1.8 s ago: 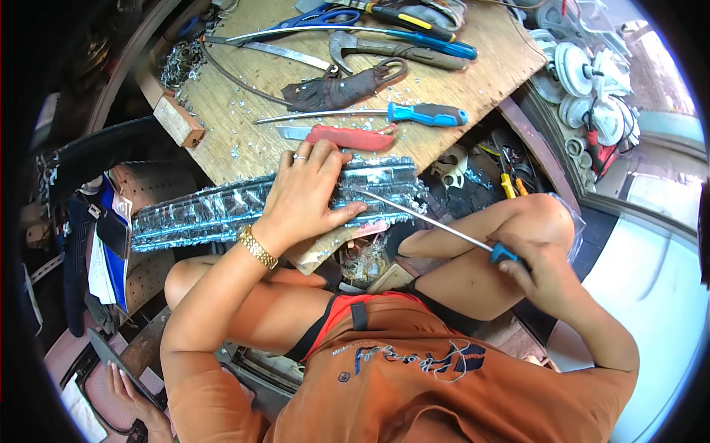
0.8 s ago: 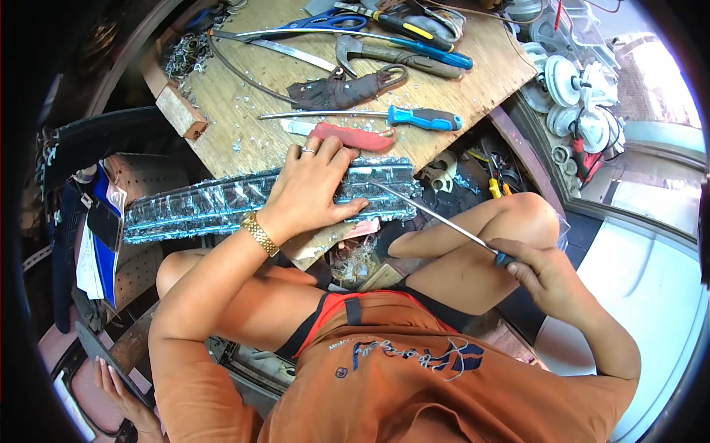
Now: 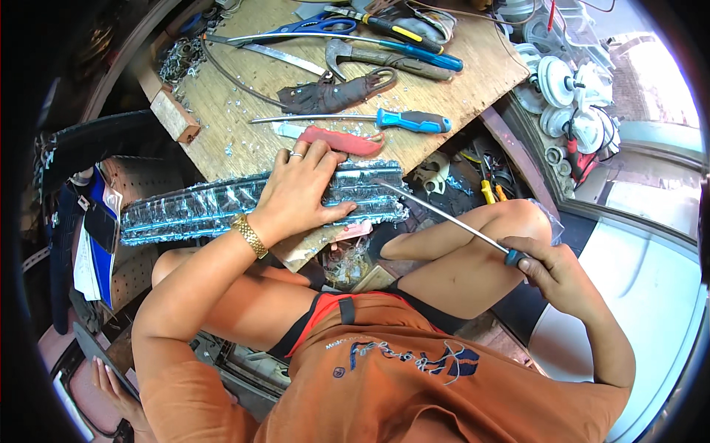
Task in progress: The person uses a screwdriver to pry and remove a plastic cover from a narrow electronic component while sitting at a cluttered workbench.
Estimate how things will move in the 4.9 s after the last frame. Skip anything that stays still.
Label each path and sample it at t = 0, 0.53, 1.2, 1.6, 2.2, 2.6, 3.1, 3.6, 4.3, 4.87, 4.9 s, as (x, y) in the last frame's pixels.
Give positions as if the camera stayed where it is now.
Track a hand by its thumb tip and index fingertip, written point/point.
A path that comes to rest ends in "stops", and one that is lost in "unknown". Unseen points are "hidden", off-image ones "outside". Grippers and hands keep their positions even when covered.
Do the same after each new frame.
long screwdriver with blue and black handle: (464, 226) (455, 228) (465, 227) (462, 227) (479, 226) (482, 223) (464, 237) (450, 251) (438, 262) (430, 257) (429, 257)
left hand: (348, 207)/(337, 160) (349, 207)/(340, 160) (346, 211)/(339, 162) (344, 210)/(337, 161) (346, 207)/(338, 159) (350, 211)/(339, 164) (348, 211)/(339, 155) (316, 239)/(333, 170) (331, 246)/(347, 173) stops
right hand: (523, 262)/(503, 242) (516, 262)/(499, 241) (522, 262)/(504, 243) (524, 263)/(505, 246) (537, 270)/(523, 255) (540, 265)/(526, 246) (508, 278)/(499, 254) (505, 313)/(500, 278) (494, 308)/(472, 288) (494, 302)/(472, 281) (493, 302)/(472, 281)

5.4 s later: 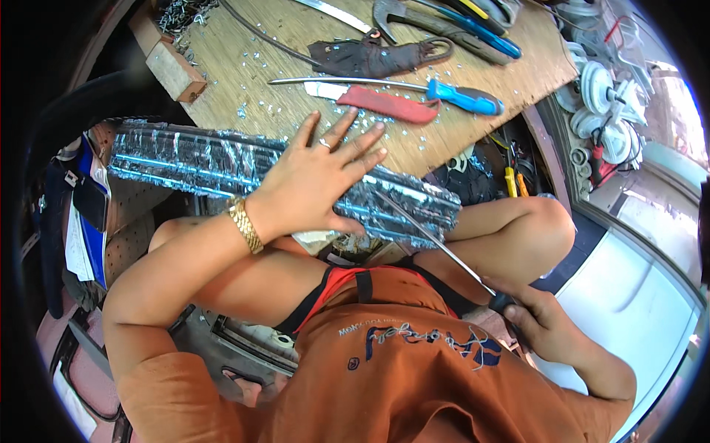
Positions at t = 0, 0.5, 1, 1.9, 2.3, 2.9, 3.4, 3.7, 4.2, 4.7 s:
long screwdriver with blue and black handle: (450, 255) (464, 255) (458, 253) (466, 260) (477, 268) (460, 268) (458, 263) (470, 266) (471, 259) (453, 251)
right hand: (505, 313)/(483, 288) (508, 305)/(492, 283) (513, 314)/(493, 288) (509, 312)/(494, 288) (512, 315)/(499, 292) (495, 324)/(482, 300) (489, 312)/(477, 290) (497, 322)/(502, 293) (517, 313)/(503, 283) (511, 311)/(486, 281)

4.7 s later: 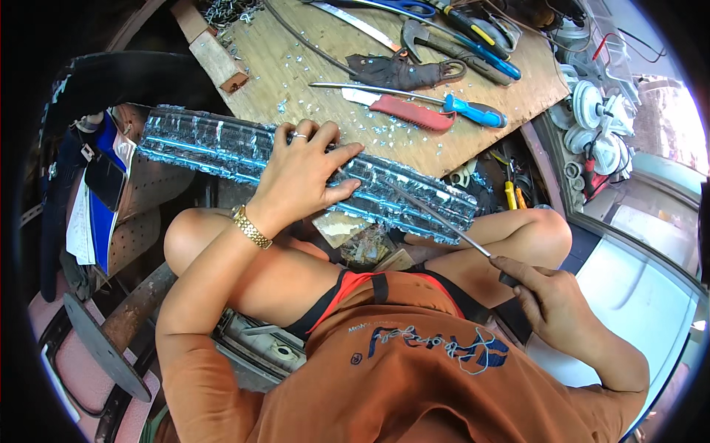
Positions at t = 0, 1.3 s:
long screwdriver with blue and black handle: (468, 239) (483, 242)
right hand: (522, 292)/(499, 265) (530, 292)/(515, 270)

